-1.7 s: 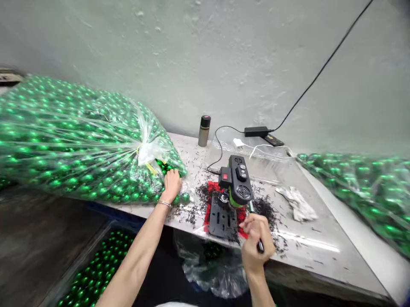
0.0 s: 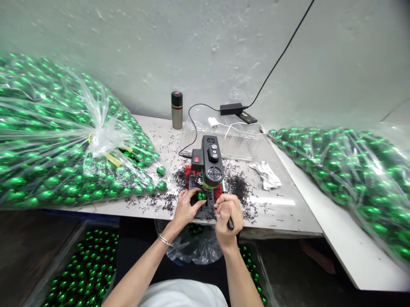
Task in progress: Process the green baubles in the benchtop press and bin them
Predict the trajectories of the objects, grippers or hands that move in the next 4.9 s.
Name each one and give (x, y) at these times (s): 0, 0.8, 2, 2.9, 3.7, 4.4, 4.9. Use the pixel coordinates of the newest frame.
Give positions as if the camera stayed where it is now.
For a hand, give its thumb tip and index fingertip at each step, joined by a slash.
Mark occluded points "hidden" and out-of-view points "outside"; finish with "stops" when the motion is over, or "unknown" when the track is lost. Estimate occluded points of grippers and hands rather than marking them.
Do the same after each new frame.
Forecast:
shiny green bauble: (162, 186) (162, 186) (162, 186) (162, 186) (162, 184) (163, 183) (183, 193)
black press lever: (228, 214) (228, 215) (228, 216) (220, 215) (229, 213) stops
left hand: (204, 199)/(201, 191) (200, 197)/(199, 189) (202, 201)/(203, 192) (203, 200)/(202, 192) (166, 188)/(168, 181) (164, 185)/(165, 178) (186, 193)/(187, 187)
right hand: (226, 204)/(218, 215) (224, 205)/(217, 215) (223, 207)/(216, 215) (218, 212)/(211, 216) (227, 203)/(219, 216) (225, 205)/(218, 216) (225, 206)/(216, 215)

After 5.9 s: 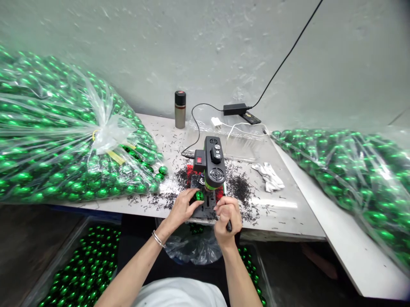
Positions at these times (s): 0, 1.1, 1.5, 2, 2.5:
black press lever: (227, 216) (225, 216) (225, 217) (235, 210) (233, 208)
left hand: (201, 200)/(201, 190) (207, 200)/(205, 192) (206, 200)/(205, 192) (202, 202)/(201, 193) (191, 241)/(193, 222)
right hand: (224, 208)/(217, 216) (225, 213)/(215, 216) (225, 213)/(215, 218) (230, 201)/(223, 215) (224, 199)/(234, 188)

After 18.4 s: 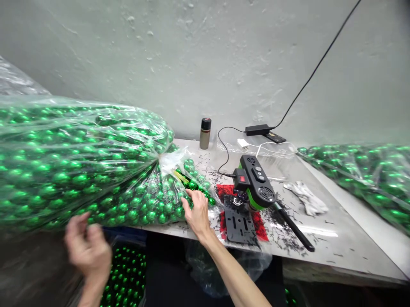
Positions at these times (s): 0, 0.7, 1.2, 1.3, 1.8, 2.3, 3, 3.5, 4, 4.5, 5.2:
shiny green bauble: hidden hidden hidden hidden (219, 213) (239, 239) (233, 217) (240, 218) (241, 219) (241, 219) (230, 262)
black press lever: (295, 228) (295, 228) (295, 228) (295, 228) (295, 228) (295, 228) (295, 228) (295, 228) (283, 243) (274, 242) (291, 231)
large clear bag of green baubles with yellow tie: (90, 166) (91, 167) (132, 161) stops
right hand: (184, 197)/(185, 189) (192, 223)/(182, 220) (218, 234)/(208, 228) (224, 242)/(214, 235) (244, 278)/(232, 266) (247, 250)/(243, 241) (259, 265)/(251, 261) (286, 260)/(290, 245) (278, 238)/(270, 244) (273, 243)/(264, 245) (290, 222)/(282, 238)

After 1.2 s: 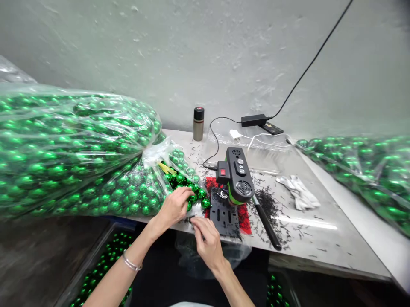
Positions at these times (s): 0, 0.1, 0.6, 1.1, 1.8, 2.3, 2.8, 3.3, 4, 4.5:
shiny green bauble: hidden hidden (203, 206) (217, 232) (217, 209) (225, 210) (225, 212) (225, 212) (211, 252) hidden
black press lever: (267, 224) (267, 224) (267, 224) (267, 224) (267, 224) (267, 224) (256, 238) (252, 236) (266, 227) (273, 221)
left hand: (184, 197)/(194, 195) (196, 201)/(203, 197) (209, 210)/(208, 200) (216, 231)/(217, 221) (221, 211)/(218, 204) (227, 215)/(225, 207) (228, 215)/(227, 206) (228, 215)/(227, 206) (214, 254)/(213, 242) (200, 265)/(199, 240)
right hand: (198, 226)/(188, 220) (202, 234)/(192, 227) (219, 268)/(207, 257) (223, 242)/(220, 234) (235, 257)/(228, 253) (259, 255)/(264, 240) (252, 233)/(244, 239) (248, 237)/(241, 238) (262, 218)/(254, 234) (220, 261)/(221, 245)

